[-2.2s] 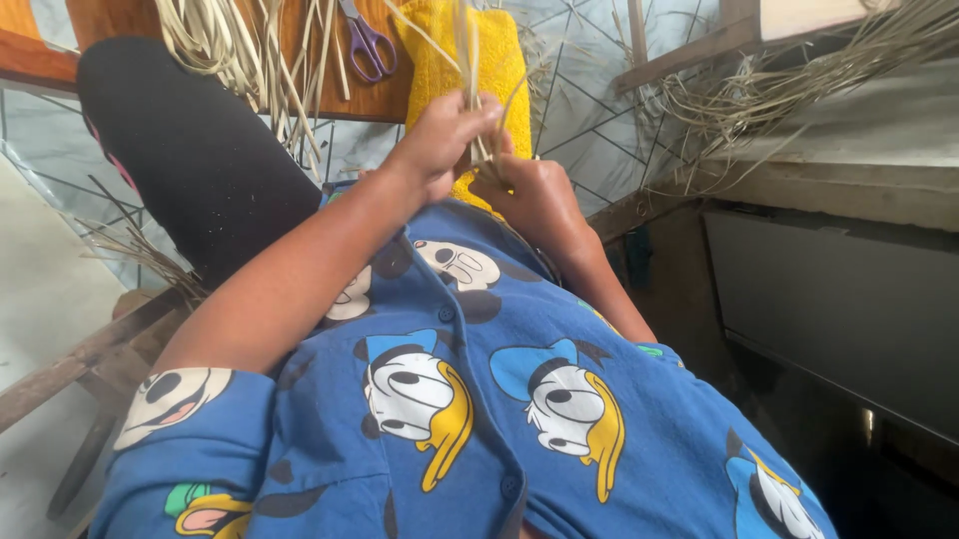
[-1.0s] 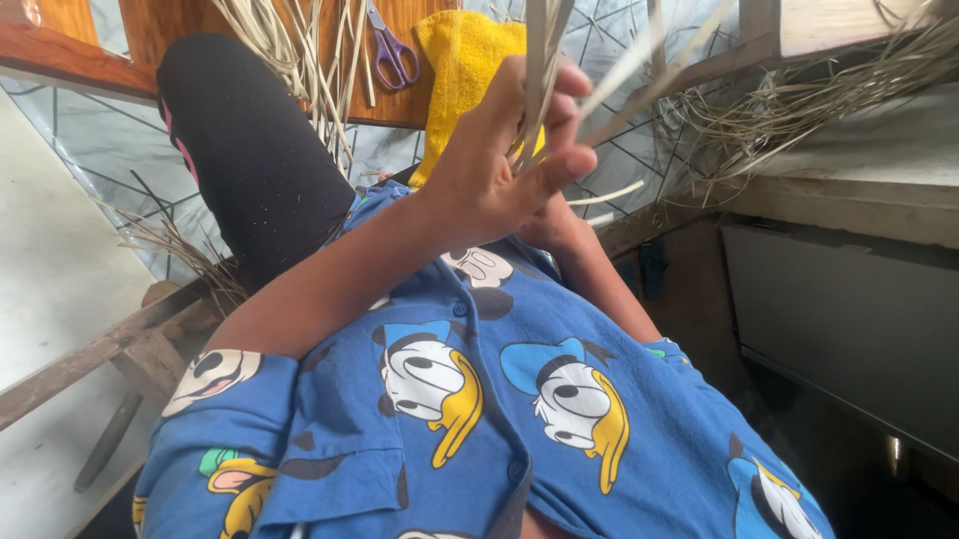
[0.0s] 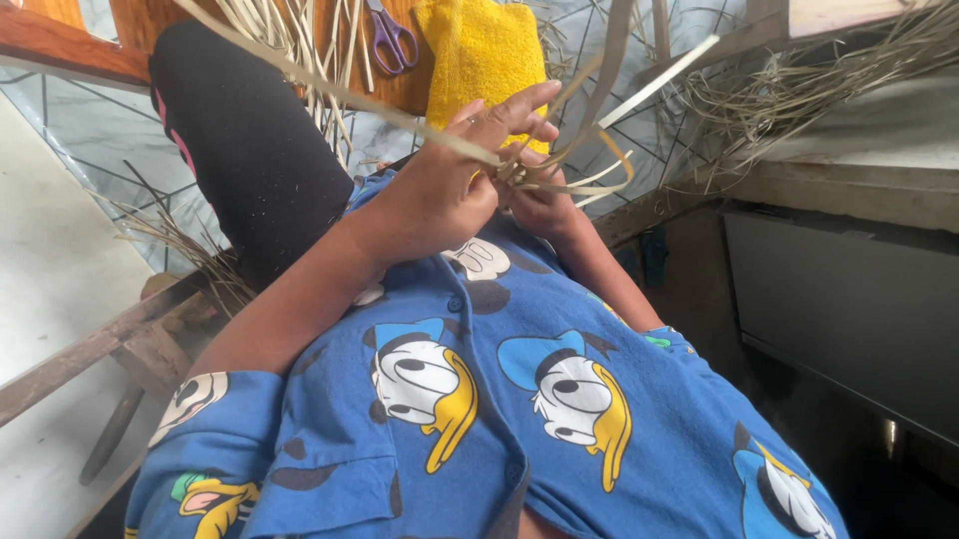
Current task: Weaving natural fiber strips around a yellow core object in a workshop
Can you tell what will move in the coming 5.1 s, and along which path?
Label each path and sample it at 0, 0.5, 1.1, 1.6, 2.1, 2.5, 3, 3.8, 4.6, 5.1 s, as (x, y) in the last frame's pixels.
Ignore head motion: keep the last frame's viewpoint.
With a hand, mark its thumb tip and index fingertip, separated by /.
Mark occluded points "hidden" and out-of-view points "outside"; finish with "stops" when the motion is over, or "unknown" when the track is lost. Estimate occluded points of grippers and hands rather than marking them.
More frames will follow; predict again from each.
partly woven bunch of pale fiber strips: (512, 171) (511, 181) (499, 151) (499, 121) (533, 120) (534, 139) (548, 138) (541, 145) (565, 178) (565, 178)
single pale fiber strip: hidden hidden hidden hidden hidden hidden hidden hidden (605, 129) (488, 64)
left hand: (486, 182)/(545, 93) (481, 199)/(544, 96) (508, 186)/(500, 59) outside/(469, 17) (453, 87)/(457, 84) (495, 131)/(515, 119) (493, 104)/(533, 91) (513, 139)/(513, 138) (593, 120)/(580, 126) (529, 82)/(536, 85)
right hand: (495, 179)/(488, 172) (493, 192)/(486, 168) (484, 185)/(478, 177) (502, 153)/(488, 158) (518, 133)/(515, 153) (508, 159)/(512, 173) (561, 133)/(553, 137) (547, 186)/(553, 143) (617, 144)/(615, 136) (629, 132)/(624, 113)

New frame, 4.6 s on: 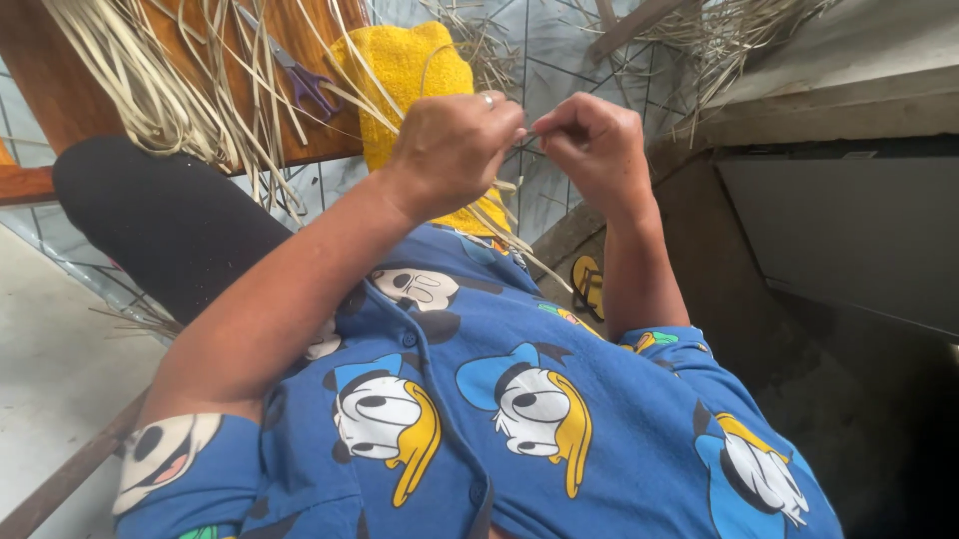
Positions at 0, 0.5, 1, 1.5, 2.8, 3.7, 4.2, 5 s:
partly woven bunch of pale fiber strips: (477, 213) (477, 213) (477, 213) (406, 175) (472, 198) (458, 172) (454, 165) (449, 164)
single pale fiber strip: (530, 130) (392, 102) (449, 78) hidden (463, 148) hidden hidden hidden
left hand: (514, 125)/(502, 135) (437, 108)/(442, 109) (501, 163)/(440, 190) outside (426, 136)/(440, 124) (405, 155)/(459, 126) (421, 161)/(443, 158) (415, 149)/(436, 143)
right hand: (550, 140)/(544, 133) (560, 125)/(549, 108) (503, 99)/(496, 86) (463, 239)/(455, 232) (493, 147)/(480, 169) (484, 190)/(488, 191) (476, 177)/(479, 181) (465, 166)/(469, 168)

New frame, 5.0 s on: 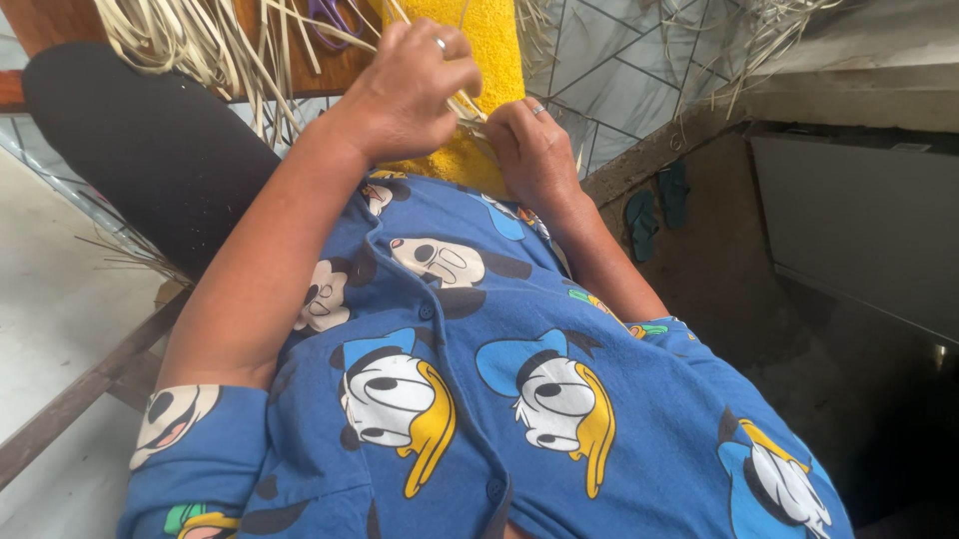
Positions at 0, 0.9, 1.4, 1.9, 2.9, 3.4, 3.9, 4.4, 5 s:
left hand: (437, 101)/(461, 96) (442, 110)/(452, 109) (458, 108)/(447, 108) (448, 72)/(462, 65) (458, 115)/(459, 116) (452, 118)/(456, 118) (450, 122)/(455, 116) (453, 121)/(455, 126) (459, 91)/(462, 91)
right hand: (492, 127)/(496, 130) (485, 122)/(489, 120) (484, 118)/(491, 118) (497, 105)/(502, 109) (477, 165)/(489, 145) (474, 178)/(469, 128) (482, 182)/(472, 156) (491, 163)/(488, 148) (467, 150)/(487, 114)

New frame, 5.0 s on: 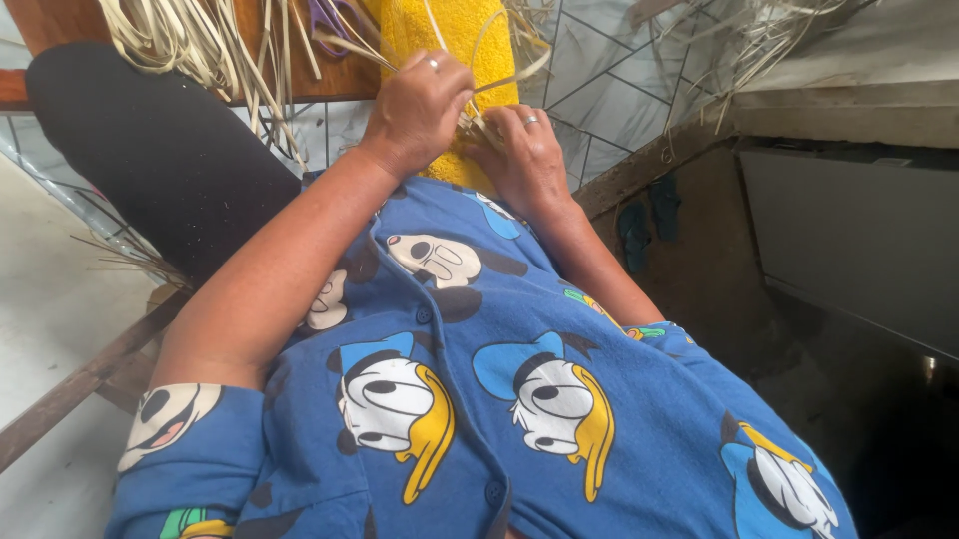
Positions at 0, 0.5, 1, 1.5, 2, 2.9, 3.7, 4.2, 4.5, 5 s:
partly woven bunch of pale fiber strips: (474, 123) (495, 126) (476, 128) (485, 133) stops
left hand: (462, 93)/(465, 93) (492, 103)/(488, 98) unknown
right hand: (469, 151)/(488, 117) (495, 143)/(497, 135) (489, 144)/(498, 172) (489, 148)/(510, 168) (494, 155)/(500, 139) (496, 151)/(497, 134) (498, 145)/(498, 135) (493, 146)/(495, 139) (494, 139)/(496, 141) (500, 138)/(494, 135)

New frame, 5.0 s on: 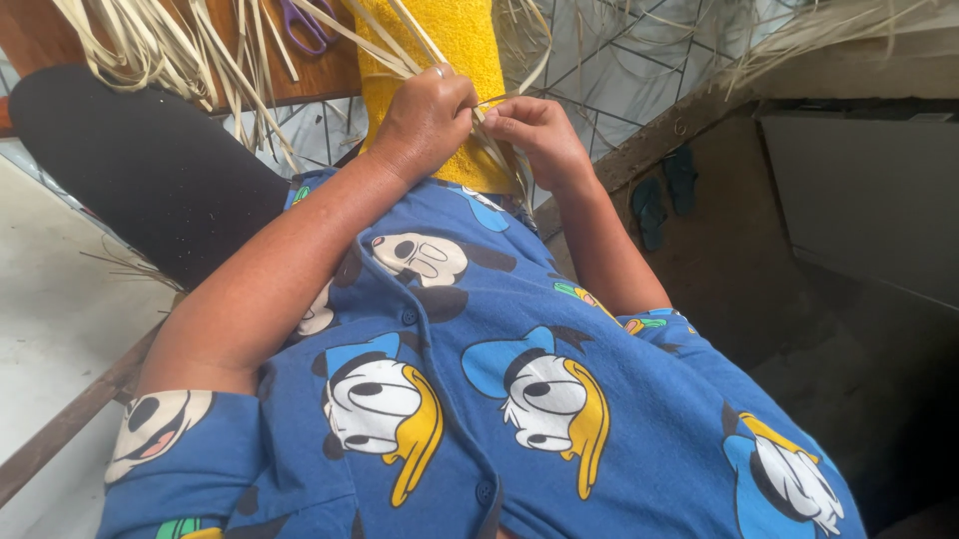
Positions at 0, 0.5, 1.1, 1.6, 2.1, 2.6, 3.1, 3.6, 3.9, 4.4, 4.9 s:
right hand: (493, 124)/(487, 121) (496, 117)/(493, 115) (488, 106)/(494, 104) (455, 158)/(457, 133) (478, 119)/(484, 115) (468, 135)/(468, 128) (481, 122)/(490, 108) (470, 147)/(468, 137) (650, 64)/(631, 55) (503, 115)/(477, 84) (441, 11)/(451, 27)

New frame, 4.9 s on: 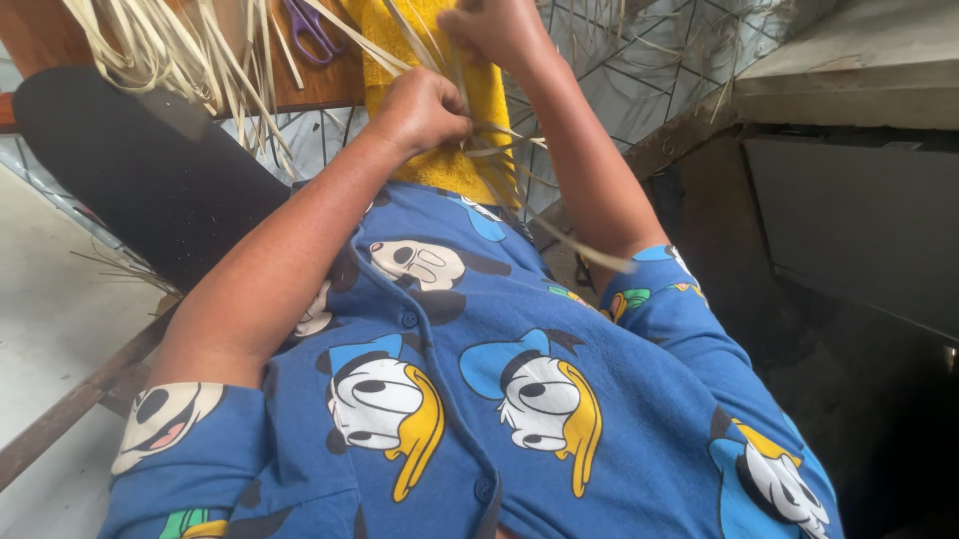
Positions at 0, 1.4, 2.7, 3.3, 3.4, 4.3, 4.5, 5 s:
right hand: (452, 22)/(461, 38) (477, 119)/(474, 109) (491, 138)/(499, 117) (491, 137)/(492, 117) (489, 135)/(492, 118) (478, 126)/(481, 110) (482, 124)/(483, 109) (473, 100)/(483, 102)

